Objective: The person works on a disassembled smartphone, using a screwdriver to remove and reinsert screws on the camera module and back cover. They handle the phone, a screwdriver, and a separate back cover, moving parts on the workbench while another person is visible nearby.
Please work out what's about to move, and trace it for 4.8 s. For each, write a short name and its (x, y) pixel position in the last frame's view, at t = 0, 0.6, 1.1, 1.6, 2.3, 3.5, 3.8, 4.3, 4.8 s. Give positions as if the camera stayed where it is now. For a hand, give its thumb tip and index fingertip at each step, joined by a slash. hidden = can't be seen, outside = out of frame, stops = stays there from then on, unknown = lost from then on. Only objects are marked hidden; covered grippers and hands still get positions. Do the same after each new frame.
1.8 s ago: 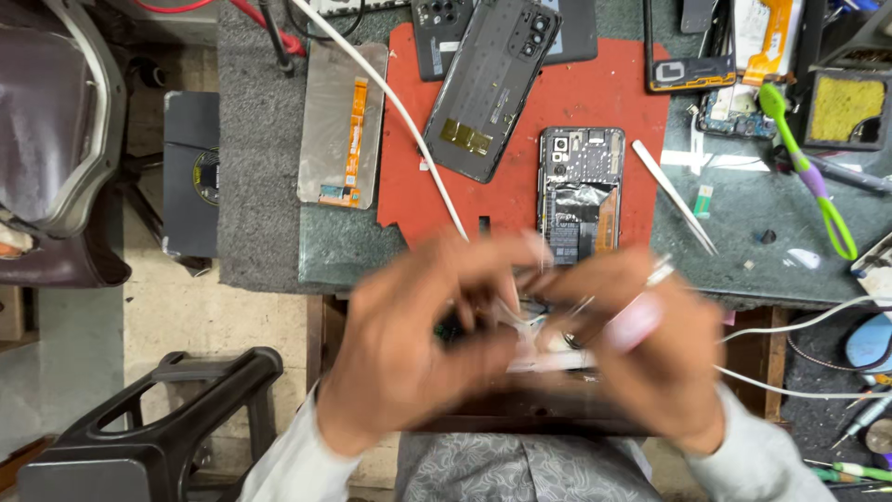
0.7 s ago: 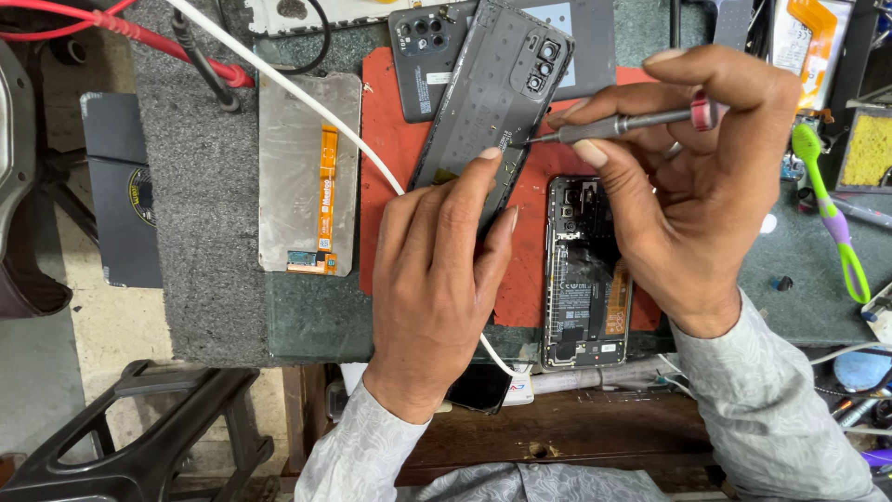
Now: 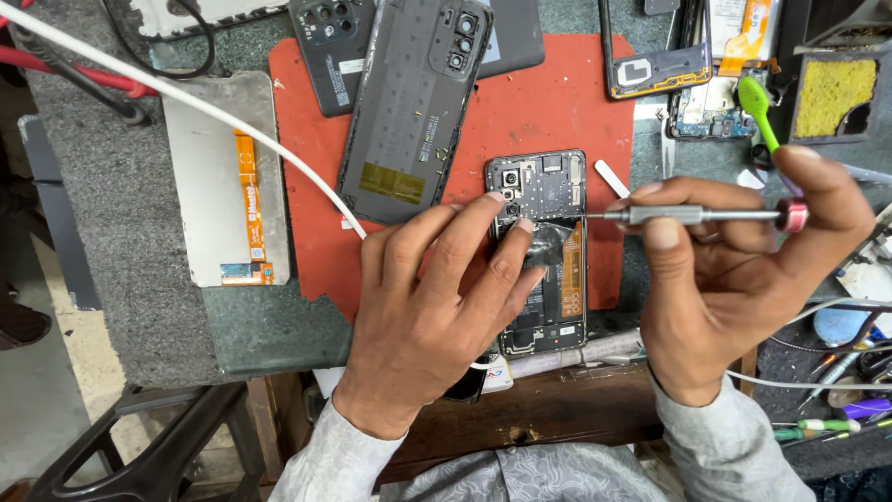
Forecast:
silver precision screwdriver with red cap: (694, 215) (663, 218) (683, 213) (683, 213) (679, 215) (683, 206) (691, 201) (648, 216) (672, 218)
left hand: (533, 275)/(522, 229) (532, 273)/(523, 226) (532, 274)/(521, 213) (525, 263)/(511, 200) (523, 260)/(508, 204) (467, 246)/(472, 197) (576, 286)/(469, 201) (562, 310)/(516, 225) (558, 304)/(519, 222)
right hand: (660, 218)/(771, 186) (626, 211)/(719, 192) (650, 215)/(741, 192) (651, 219)/(743, 191) (649, 223)/(740, 194) (653, 217)/(744, 190) (666, 205)/(755, 186) (619, 209)/(702, 196) (644, 208)/(724, 206)

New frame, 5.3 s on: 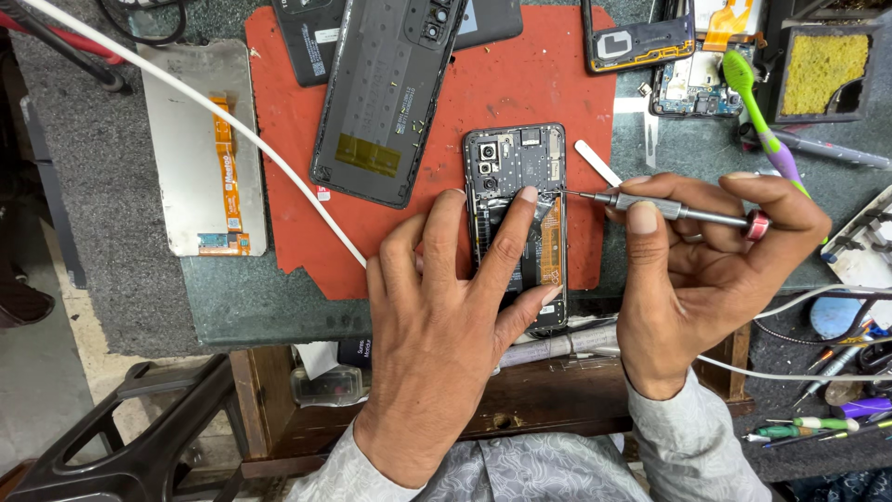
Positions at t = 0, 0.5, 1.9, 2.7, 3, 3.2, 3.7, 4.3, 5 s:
silver precision screwdriver with red cap: (670, 209) (673, 210) (698, 218) (697, 225) (692, 221) (694, 218) (683, 221) (682, 168) (662, 138)
left hand: (555, 296)/(529, 203) (555, 293)/(529, 203) (527, 306)/(526, 210) (521, 309)/(523, 222) (520, 308)/(522, 219) (516, 309)/(518, 216) (520, 306)/(522, 207) (409, 340)/(413, 303) (372, 355)/(375, 327)
right hand: (650, 196)/(726, 201) (649, 196)/(726, 204) (669, 227)/(694, 215) (677, 227)/(677, 212) (672, 226)/(687, 213) (673, 230)/(735, 221) (650, 229)/(736, 225) (723, 171)/(698, 144) (707, 160)/(677, 156)

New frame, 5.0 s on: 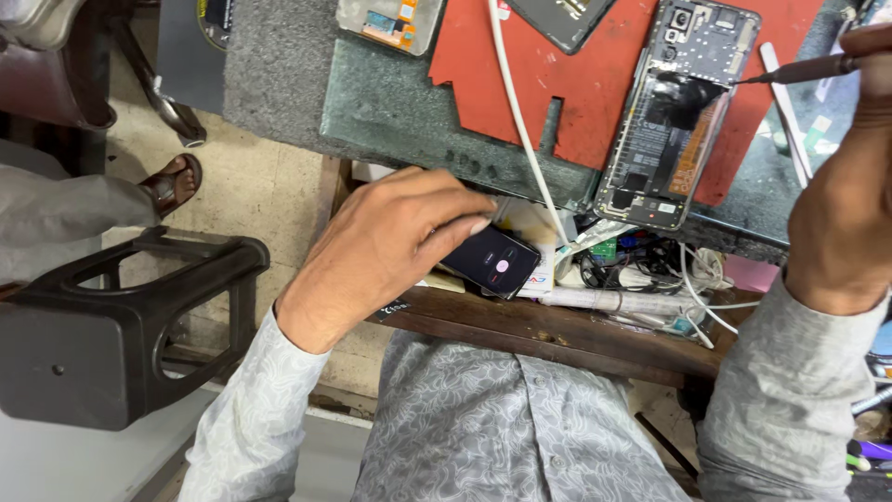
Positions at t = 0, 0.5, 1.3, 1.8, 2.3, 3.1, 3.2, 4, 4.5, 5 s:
silver precision screwdriver with red cap: (822, 67) (816, 59) (836, 49) (873, 50) outside (849, 13) (832, 28) (824, 56) (834, 83) (821, 82)
left hand: (480, 227)/(484, 204) (499, 273)/(513, 237) (488, 263)/(496, 228) (506, 272)/(509, 225) (579, 105)/(593, 72) (654, 62)/(655, 7) (656, 64)/(658, 22) (665, 70)/(677, 28) (681, 69)/outside (674, 66)/outside
right hand: (867, 91)/(830, 88) (853, 84)/(857, 51) (864, 80)/(865, 40) (878, 77)/outside (879, 66)/outside (818, 40)/outside (809, 44)/outside (803, 66)/outside (812, 98)/outside (782, 90)/outside

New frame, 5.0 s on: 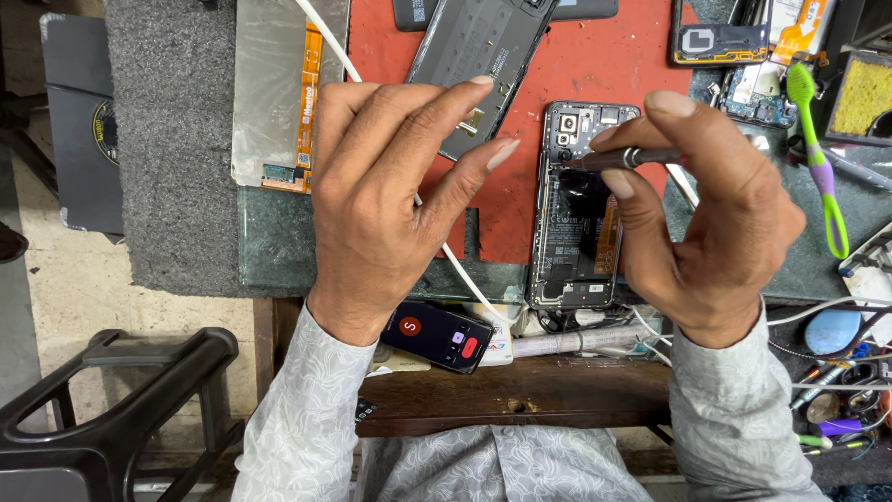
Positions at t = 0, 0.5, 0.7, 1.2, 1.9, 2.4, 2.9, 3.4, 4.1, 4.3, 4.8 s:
silver precision screwdriver with red cap: (630, 158) (614, 153) (613, 155) (624, 146) (614, 26) (612, 78) (614, 84) (578, 105) (731, 67) (725, 67) (711, 69)
left hand: (506, 149)/(479, 90) (471, 121)/(466, 80) (461, 111)/(466, 76) (456, 112)/(460, 82) (466, 122)/(446, 81) (476, 127)/(460, 101) (472, 118)/(459, 102) (469, 118)/(460, 94) (450, 76)/(443, 54) (435, 76)/(437, 51) (414, 84)/(421, 53)
right hand: (611, 158)/(670, 106) (613, 160)/(651, 114) (596, 169)/(645, 116) (608, 157)/(667, 80) (597, 45)/outside (607, 100)/(682, 53) (600, 110)/(674, 59) (576, 112)/(619, 63) (707, 100)/(777, 39) (710, 110)/(782, 37) (705, 103)/(788, 35)

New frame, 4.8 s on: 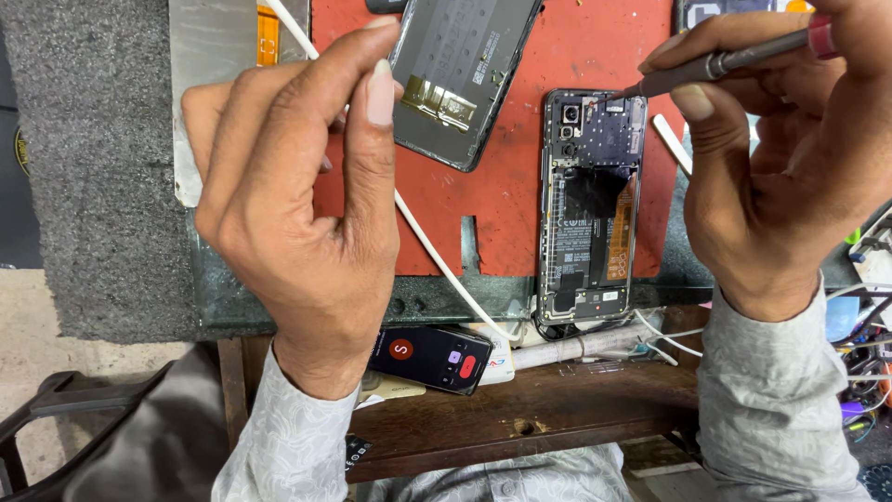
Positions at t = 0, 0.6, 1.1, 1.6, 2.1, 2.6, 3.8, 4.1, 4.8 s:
silver precision screwdriver with red cap: (719, 66) (693, 58) (678, 57) (616, 51) (603, 55) (606, 56) (626, 69) (622, 70) (624, 77)
left hand: (380, 98)/(385, 62) (366, 104)/(380, 61) (381, 105)/(394, 63) (399, 107)/(403, 73) (426, 121)/(420, 83) (455, 139)/(438, 102) (466, 140)/(456, 134) (469, 133)/(458, 133) (471, 133)/(455, 142)
right hand: (711, 102)/(816, 27) (730, 94)/(860, 4) (712, 107)/(836, 9) (618, 75)/outside (636, 87)/(733, 0) (637, 87)/outside (634, 113)/(738, 29) (629, 117)/(733, 34) (640, 122)/(749, 34)

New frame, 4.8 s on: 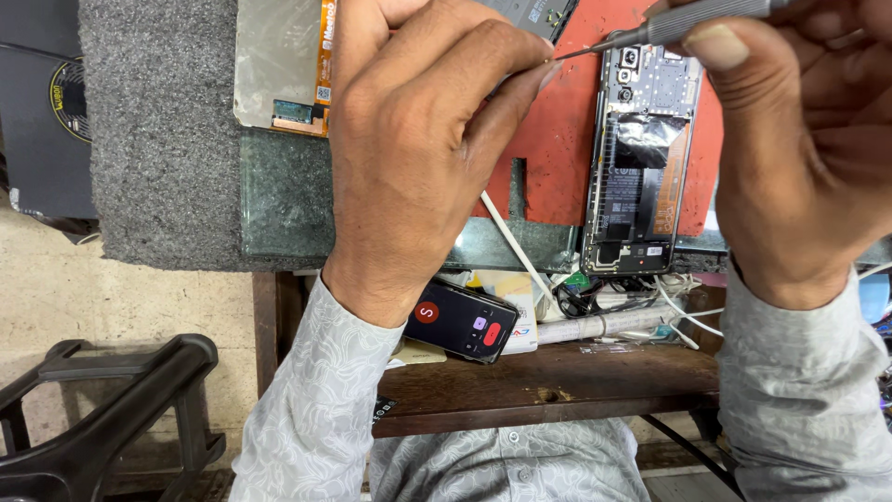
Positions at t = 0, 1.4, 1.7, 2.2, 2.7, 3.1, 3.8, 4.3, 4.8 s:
left hand: (539, 71)/(526, 77) (519, 55)/outside (479, 39)/(482, 19) (485, 33)/(482, 31) (465, 50)/(481, 33) (464, 51)/(479, 33) (486, 42)/(482, 4) (520, 95)/(520, 22) (530, 92)/(522, 43)

